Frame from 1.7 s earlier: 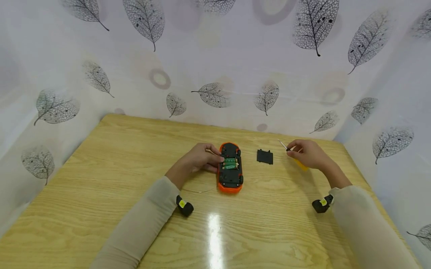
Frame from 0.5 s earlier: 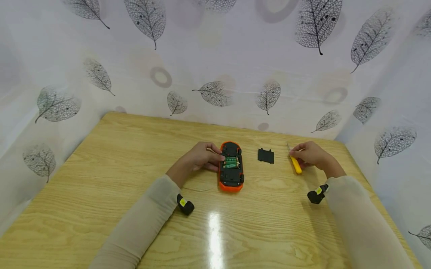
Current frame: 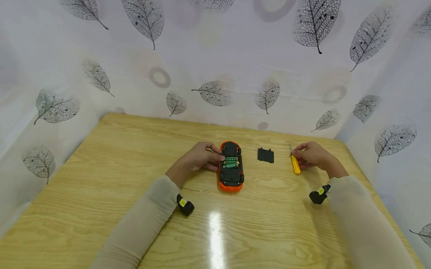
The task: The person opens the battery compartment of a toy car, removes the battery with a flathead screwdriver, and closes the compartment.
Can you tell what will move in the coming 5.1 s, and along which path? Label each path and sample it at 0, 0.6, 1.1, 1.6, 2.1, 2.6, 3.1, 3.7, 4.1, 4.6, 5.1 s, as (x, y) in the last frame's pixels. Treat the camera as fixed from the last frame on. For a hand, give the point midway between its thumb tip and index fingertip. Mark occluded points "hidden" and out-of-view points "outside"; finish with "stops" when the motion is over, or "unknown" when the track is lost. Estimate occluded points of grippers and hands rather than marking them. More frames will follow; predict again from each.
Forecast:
right hand: (292, 154) (288, 148) (270, 148) (255, 151) (242, 156) (236, 159) stops

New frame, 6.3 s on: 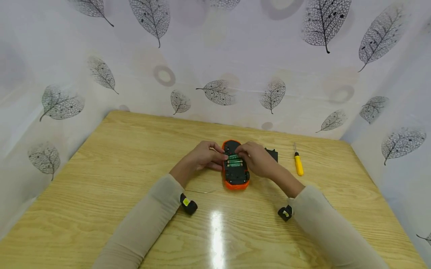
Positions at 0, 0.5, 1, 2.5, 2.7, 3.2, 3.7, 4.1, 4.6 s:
green AA battery: (233, 157) (233, 157) (232, 156) (271, 160) (270, 161) (270, 162) (269, 163) (269, 163) hidden
right hand: (237, 155) (236, 156) (232, 157) (269, 160) (269, 163) (268, 165) (266, 166) (267, 164) (259, 159)

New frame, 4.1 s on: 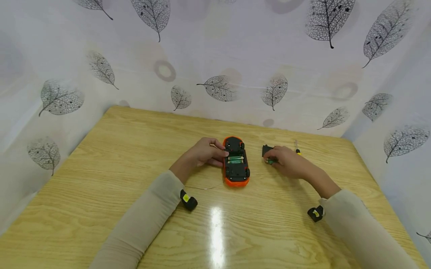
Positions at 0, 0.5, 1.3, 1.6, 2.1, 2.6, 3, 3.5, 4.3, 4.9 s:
right hand: (267, 161) (260, 156) (241, 162) (238, 162) (237, 164) (237, 164) (237, 162) (238, 161) (234, 163) (231, 164)

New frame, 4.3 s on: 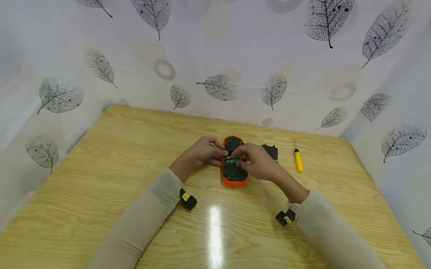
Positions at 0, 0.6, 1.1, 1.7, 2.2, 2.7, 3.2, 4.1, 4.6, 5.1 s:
green AA battery: (233, 161) (233, 161) (233, 161) (232, 161) (234, 160) (248, 157) (256, 160) (271, 166) stops
right hand: (234, 162) (231, 163) (235, 162) (232, 164) (232, 162) (242, 158) (253, 161) (268, 166) stops

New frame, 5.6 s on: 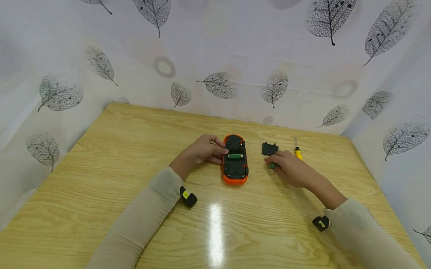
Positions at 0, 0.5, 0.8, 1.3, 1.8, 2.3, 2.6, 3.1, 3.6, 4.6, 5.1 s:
green AA battery: (235, 156) (235, 156) (235, 156) (235, 156) (234, 156) (234, 156) (234, 156) (240, 153) (252, 153) (274, 169) (277, 173)
right hand: (270, 166) (263, 158) (253, 154) (239, 156) (235, 158) (235, 159) (235, 158) (239, 155) (251, 156) (274, 172) (277, 177)

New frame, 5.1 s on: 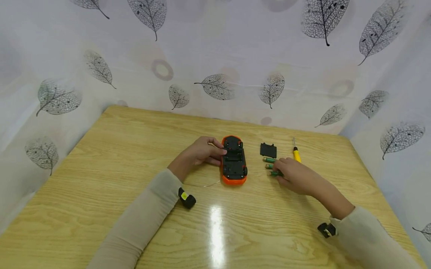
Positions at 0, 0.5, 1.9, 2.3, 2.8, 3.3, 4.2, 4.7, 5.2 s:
black battery cover: (268, 150) (268, 150) (268, 150) (266, 150) (267, 149) (269, 147) (258, 136) (249, 139) (237, 145)
right hand: (276, 177) (274, 179) (273, 151) (269, 147) (267, 149) (269, 145) (262, 132) (252, 135) (241, 140)

